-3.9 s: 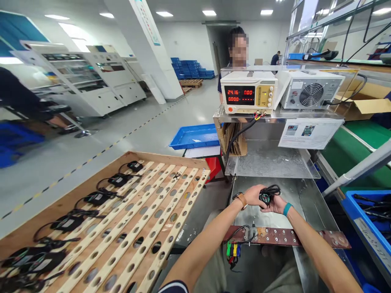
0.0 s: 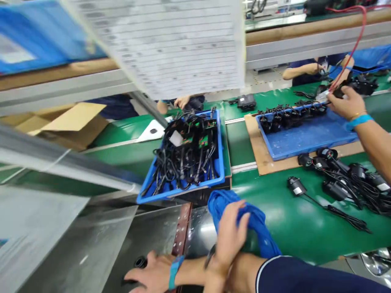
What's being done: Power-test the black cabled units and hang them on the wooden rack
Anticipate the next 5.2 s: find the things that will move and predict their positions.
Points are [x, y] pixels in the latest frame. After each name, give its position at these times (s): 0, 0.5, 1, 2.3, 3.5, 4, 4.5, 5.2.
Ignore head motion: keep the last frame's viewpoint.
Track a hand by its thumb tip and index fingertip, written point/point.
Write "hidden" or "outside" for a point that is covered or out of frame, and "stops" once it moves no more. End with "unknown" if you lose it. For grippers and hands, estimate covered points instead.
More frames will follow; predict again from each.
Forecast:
black cabled pump unit: [296, 186] [294, 190] hidden outside outside outside stops
left hand: [250, 208]/[247, 196] [293, 196]/[302, 193] outside outside outside outside outside outside

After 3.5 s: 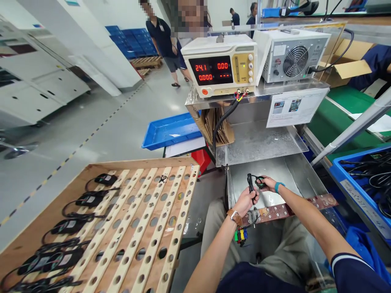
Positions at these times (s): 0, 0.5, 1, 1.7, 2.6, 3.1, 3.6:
black cabled pump unit: [260, 182] [260, 181] [259, 181] [260, 181] [263, 177] [268, 178] [265, 176]
left hand: [258, 192]/[256, 191] [260, 195]/[257, 193] [259, 195]/[257, 194] [259, 196]/[256, 194] [259, 176]/[256, 174] [270, 187]/[266, 176] [272, 184]/[265, 176]
right hand: [258, 182]/[258, 179] [257, 180]/[257, 177] [257, 180]/[258, 177] [258, 179]/[258, 177] [260, 171]/[259, 174] [268, 171]/[263, 179] [273, 167]/[267, 179]

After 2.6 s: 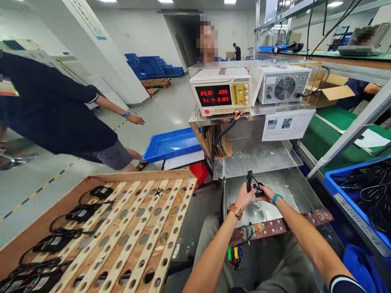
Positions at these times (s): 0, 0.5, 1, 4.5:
left hand: [255, 188]/[251, 187] [265, 199]/[261, 189] [267, 196]/[260, 189] outside
right hand: [256, 183]/[255, 187] [264, 184]/[258, 192] [268, 179]/[262, 192] [276, 205]/[283, 195]

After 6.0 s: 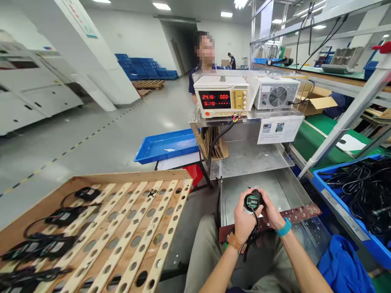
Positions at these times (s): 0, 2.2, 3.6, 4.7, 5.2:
black cabled pump unit: [253, 202] [251, 189] stops
left hand: [260, 206]/[252, 192] [283, 235]/[277, 227] [251, 205]/[247, 211] stops
right hand: [264, 192]/[255, 190] [250, 185]/[248, 186] [251, 192]/[252, 188] [251, 192]/[252, 189] [249, 189]/[250, 188]

